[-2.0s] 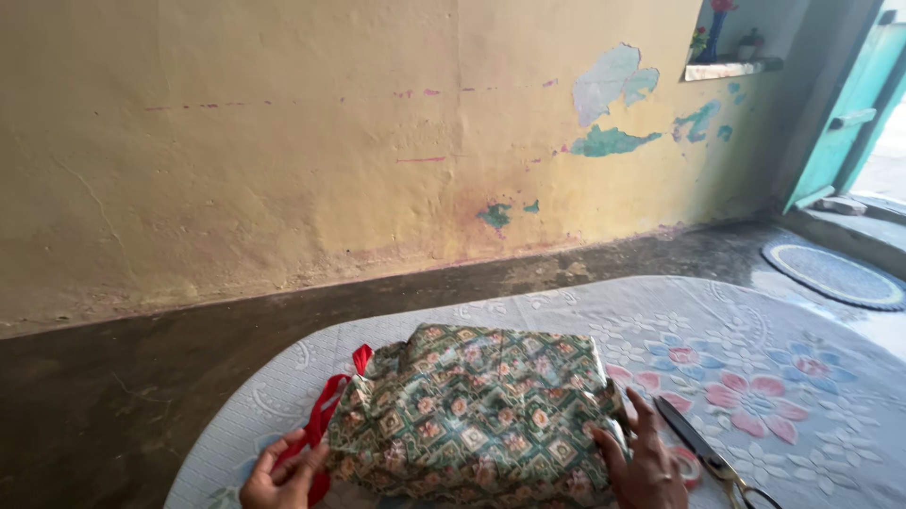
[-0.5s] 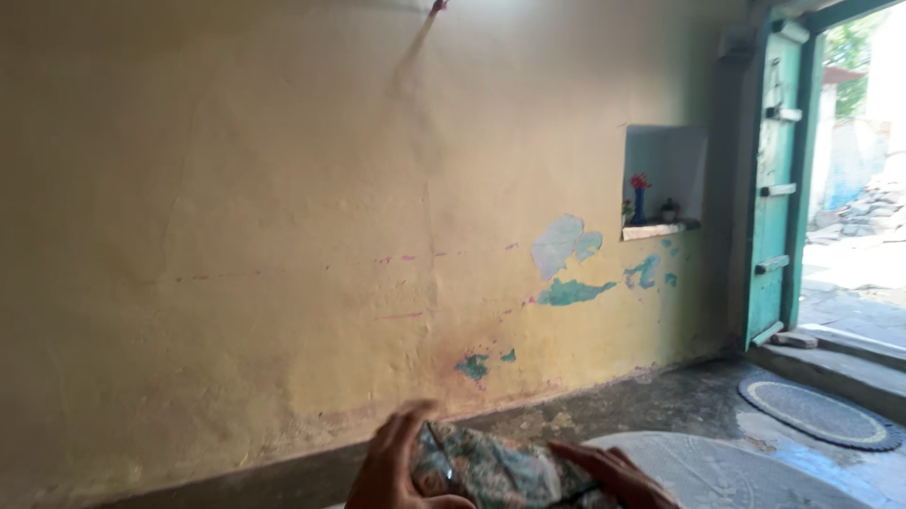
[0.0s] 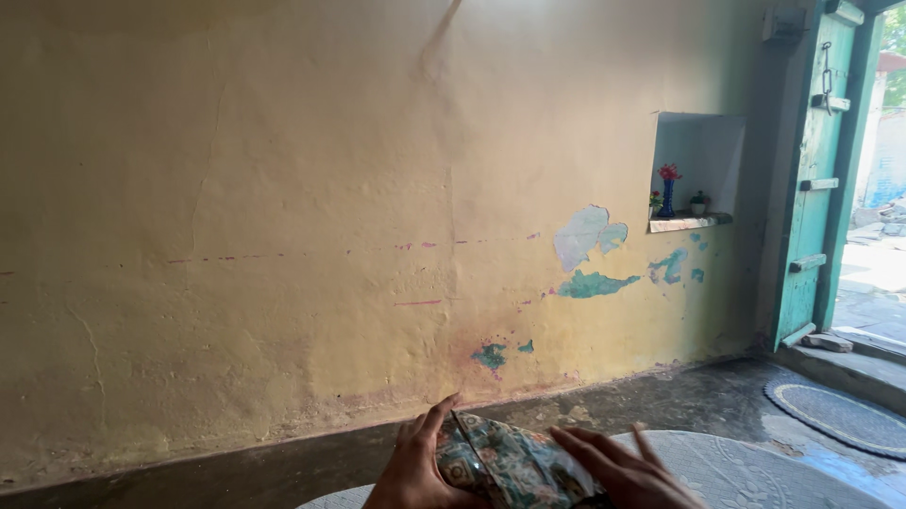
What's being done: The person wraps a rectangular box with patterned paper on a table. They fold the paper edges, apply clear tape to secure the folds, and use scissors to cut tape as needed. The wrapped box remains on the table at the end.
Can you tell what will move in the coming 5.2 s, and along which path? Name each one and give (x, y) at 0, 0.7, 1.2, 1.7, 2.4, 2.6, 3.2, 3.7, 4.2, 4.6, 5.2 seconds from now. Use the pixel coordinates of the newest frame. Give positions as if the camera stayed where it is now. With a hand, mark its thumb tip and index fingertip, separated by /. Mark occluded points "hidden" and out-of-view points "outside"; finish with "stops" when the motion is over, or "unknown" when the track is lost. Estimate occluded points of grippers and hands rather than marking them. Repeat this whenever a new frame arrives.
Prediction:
box wrapped in green patterned paper: (512, 467) (511, 474) (523, 489) outside outside outside (524, 508) (537, 506) (541, 493) (502, 450) outside
left hand: (486, 499)/(456, 391) (495, 508)/(452, 390) (507, 499)/(468, 402) (510, 455)/(512, 437) (511, 436)/(506, 437) (516, 442)/(509, 436) (517, 426)/(505, 420) (521, 444)/(508, 431) (529, 475)/(525, 388) (475, 414)/(411, 374) outside
right hand: (565, 503)/(556, 427) outside/(525, 452) (563, 498)/(524, 444) (551, 461)/(525, 438) (541, 454)/(526, 445) (541, 453)/(529, 443) (537, 460)/(528, 442) (538, 464)/(554, 375) (569, 482)/(579, 374) (566, 432)/(590, 353) outside

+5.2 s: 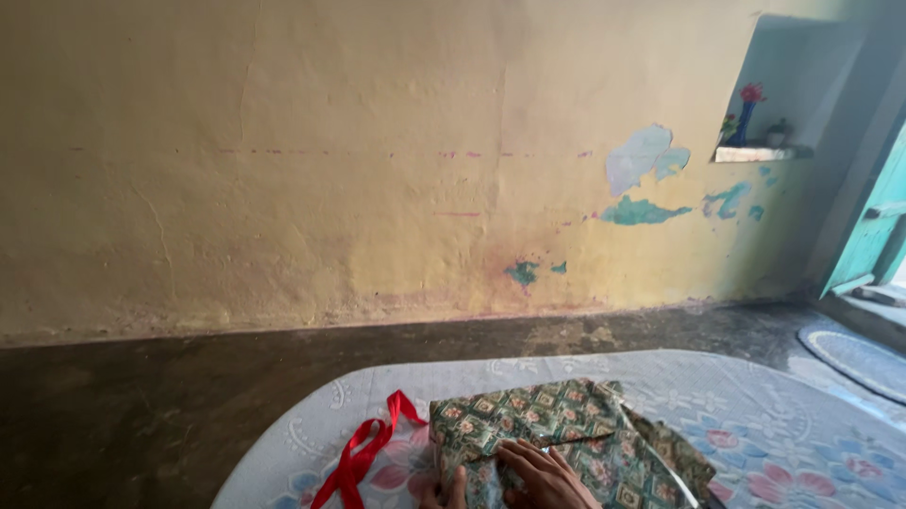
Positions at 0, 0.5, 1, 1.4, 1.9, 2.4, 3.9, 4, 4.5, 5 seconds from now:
box wrapped in green patterned paper: (559, 445) (560, 463) (556, 462) (562, 469) (559, 469) (578, 475) (562, 461) stops
small roll of clear tape: outside outside outside outside outside outside outside outside (629, 505) (609, 496)
left hand: (481, 479)/(427, 444) outside/(439, 470) (473, 485)/(435, 453) (438, 461)/(437, 465) (458, 469)/(454, 470) (469, 488)/(465, 452) outside outside/(624, 506) outside/(571, 492) (557, 505)/(555, 476)
right hand: (503, 483)/(497, 442) (500, 501)/(480, 443) (502, 496)/(473, 444) (500, 502)/(464, 452) (483, 506)/(461, 474) (500, 495)/(488, 464) outside outside/(674, 503) (669, 500)/(639, 481) (646, 470)/(614, 450)

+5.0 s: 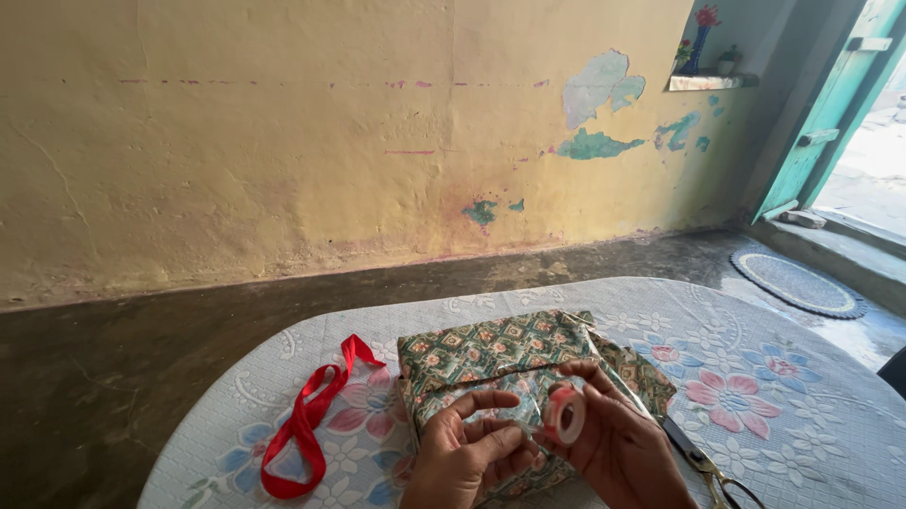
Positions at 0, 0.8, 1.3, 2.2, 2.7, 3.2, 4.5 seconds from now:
small roll of clear tape: (565, 416) (565, 448) (540, 456) (495, 443) (493, 383) (496, 388) (427, 356)
left hand: (515, 430)/(512, 403) (489, 426)/(493, 407) (488, 445)/(474, 411) (447, 458)/(443, 462) (441, 416)/(398, 389) (436, 404)/(424, 394) (479, 439)/(450, 411)
right hand: (600, 387)/(569, 372) (520, 443)/(523, 433) (510, 457)/(517, 448) (461, 455)/(472, 443) (460, 381)/(473, 371) (463, 388)/(477, 378) (432, 387)/(422, 369)

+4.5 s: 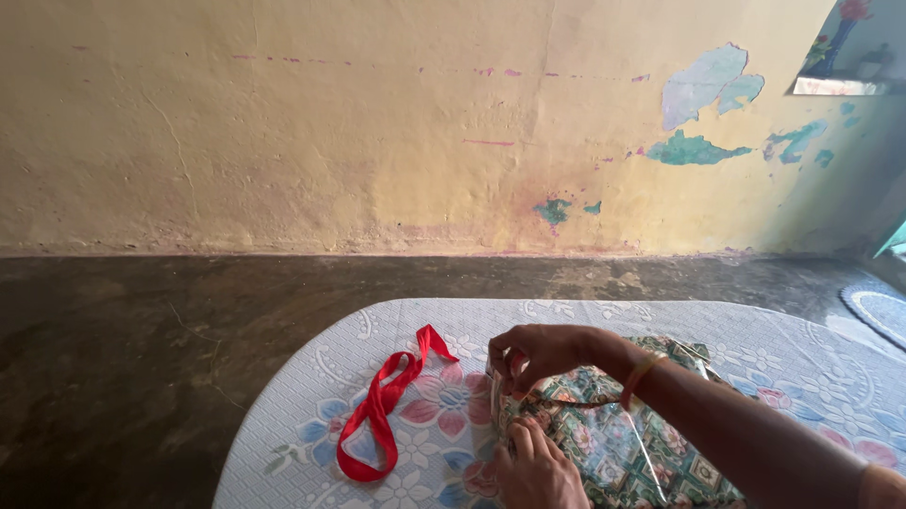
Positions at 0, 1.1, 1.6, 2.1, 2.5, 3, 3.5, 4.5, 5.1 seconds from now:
small roll of clear tape: (515, 363) (506, 379) (504, 382) (497, 386) (504, 385) (516, 371) stops
left hand: (558, 460)/(528, 424) (562, 460)/(537, 432) (560, 460)/(538, 421) (531, 455)/(506, 413) (547, 466)/(515, 421) (541, 465)/(513, 420) (543, 468)/(513, 425) (536, 467)/(511, 436) (553, 470)/(528, 423)
right hand: (518, 399)/(508, 377) (519, 413)/(506, 389) (520, 414)/(503, 390) (516, 417)/(498, 393) (522, 415)/(499, 394) (518, 375)/(507, 380) (523, 370)/(514, 384) (512, 406)/(506, 380) (512, 395)/(501, 359)

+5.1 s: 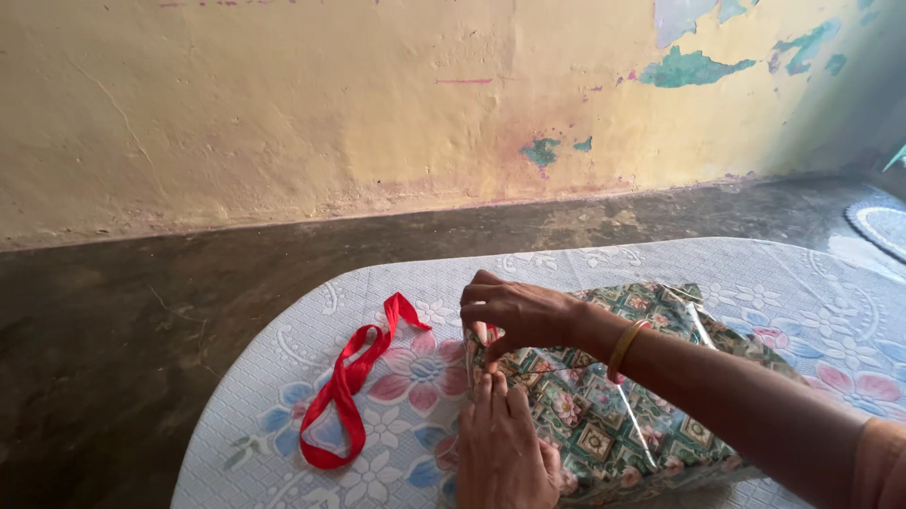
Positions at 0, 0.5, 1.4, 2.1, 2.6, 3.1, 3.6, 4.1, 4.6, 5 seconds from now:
scissors with brass handles: hidden hidden hidden (814, 484) (814, 484) (814, 484) (814, 484) (876, 507) (813, 492) (903, 478)
left hand: (535, 439)/(508, 392) (521, 436)/(503, 406) (469, 368)/(491, 347) (487, 370)/(499, 344) (484, 384)/(499, 355) (487, 405)/(499, 351) (508, 395)/(502, 394) outside/(874, 498) outside/(807, 490) (669, 380)/(667, 372)
right hand: (488, 364)/(474, 328) (483, 357)/(444, 312) (509, 343)/(502, 325) (524, 403)/(500, 362) (525, 420)/(502, 367) (556, 441)/(501, 408) (550, 456)/(516, 432) outside/(880, 506) outside outside

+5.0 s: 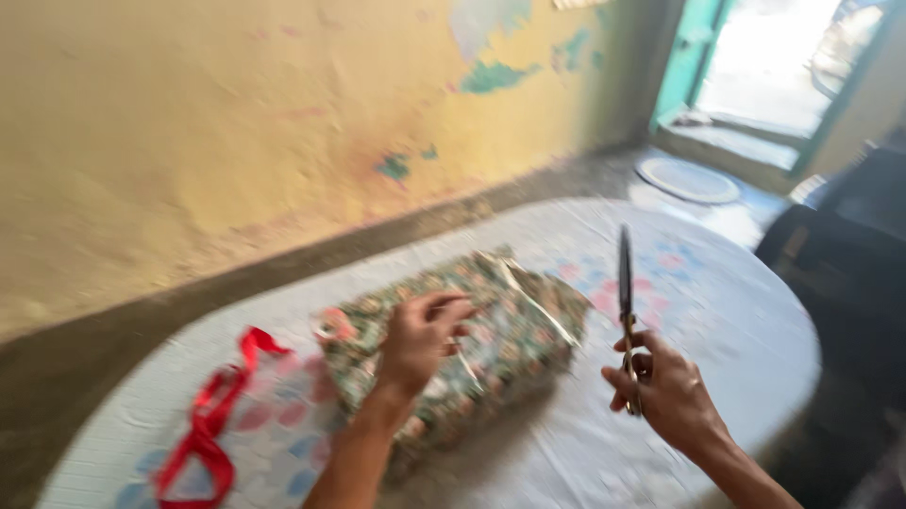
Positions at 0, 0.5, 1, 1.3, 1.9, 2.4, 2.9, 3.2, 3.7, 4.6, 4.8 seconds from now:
small roll of clear tape: (333, 327) (337, 308) (336, 306) (336, 306) (336, 306) (328, 277) (330, 283) (333, 296) (338, 292) (286, 351) (256, 423)
scissors with brass handles: (627, 328) (442, 331) (417, 324) (404, 318) (400, 318) (393, 314) hidden hidden hidden hidden hidden
left hand: (458, 309)/(464, 305) (333, 316)/(319, 307) (344, 311)/(333, 309) (343, 308)/(332, 310) (345, 300)/(329, 307) (328, 275)/(327, 287) (319, 283)/(339, 295) (318, 306)/(346, 305) (338, 309)/(364, 305) (283, 365)/(303, 363) (258, 404)/(254, 416)
right hand: (602, 371)/(615, 358) (468, 355)/(462, 330) (442, 357)/(433, 321) (430, 354)/(424, 315) (418, 353)/(424, 322) (413, 350)/(419, 314) (390, 355)/(393, 338) (377, 315)/(373, 296) (363, 293)/(364, 286) (369, 348)/(352, 336) (381, 345)/(358, 334)

